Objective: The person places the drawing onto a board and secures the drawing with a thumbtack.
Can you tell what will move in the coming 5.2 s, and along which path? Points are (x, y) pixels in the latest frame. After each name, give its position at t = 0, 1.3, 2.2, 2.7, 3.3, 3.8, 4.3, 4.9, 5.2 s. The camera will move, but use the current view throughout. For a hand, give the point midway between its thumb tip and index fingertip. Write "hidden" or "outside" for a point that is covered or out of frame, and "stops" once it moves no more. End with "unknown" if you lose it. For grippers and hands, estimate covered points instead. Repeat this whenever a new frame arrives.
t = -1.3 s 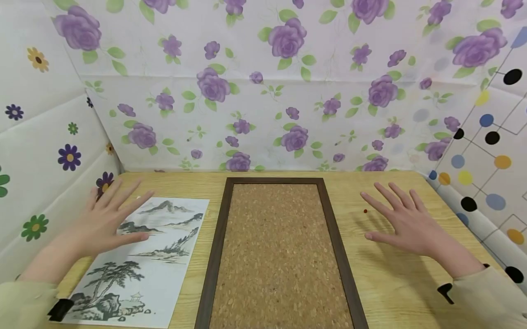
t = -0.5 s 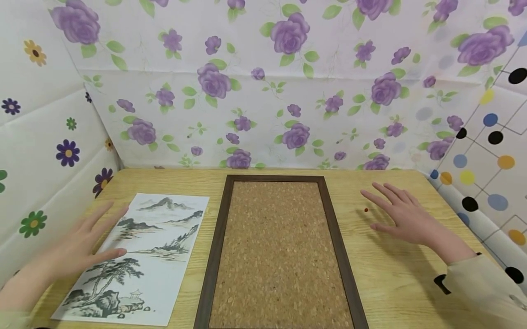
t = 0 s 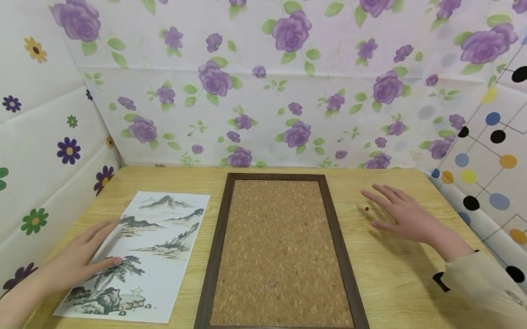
landscape drawing on white paper: (144, 247) (145, 248) (142, 249) (146, 247) (147, 247) (145, 242) (141, 230) (154, 194) (174, 190)
left hand: (122, 234) (111, 246) (106, 248) (105, 245) (106, 243) (103, 237) (98, 223) (108, 193) (132, 190)

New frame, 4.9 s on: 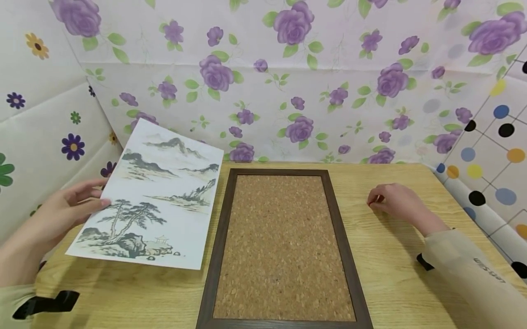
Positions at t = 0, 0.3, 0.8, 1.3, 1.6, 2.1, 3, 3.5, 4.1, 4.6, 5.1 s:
landscape drawing on white paper: (156, 190) (177, 186) (223, 194) (251, 207) (258, 214) (268, 225) (276, 228) stops
small red thumbtack: (369, 204) (369, 204) (368, 204) (369, 204) (368, 204) (369, 204) (368, 203) (368, 203) (365, 200) (350, 185) (323, 172)
left hand: (112, 189) (135, 186) (182, 188) (213, 200) (220, 208) (227, 218) (235, 223) (236, 221) stops
right hand: (365, 205) (365, 205) (364, 205) (364, 204) (364, 204) (364, 204) (364, 204) (363, 203) (360, 200) (345, 185) (319, 173)

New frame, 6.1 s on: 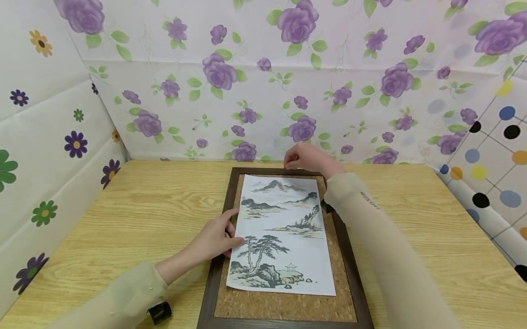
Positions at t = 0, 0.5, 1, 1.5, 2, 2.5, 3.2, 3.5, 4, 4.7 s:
small red thumbtack: (286, 167) (282, 176) stops
right hand: (282, 167) (278, 175) stops

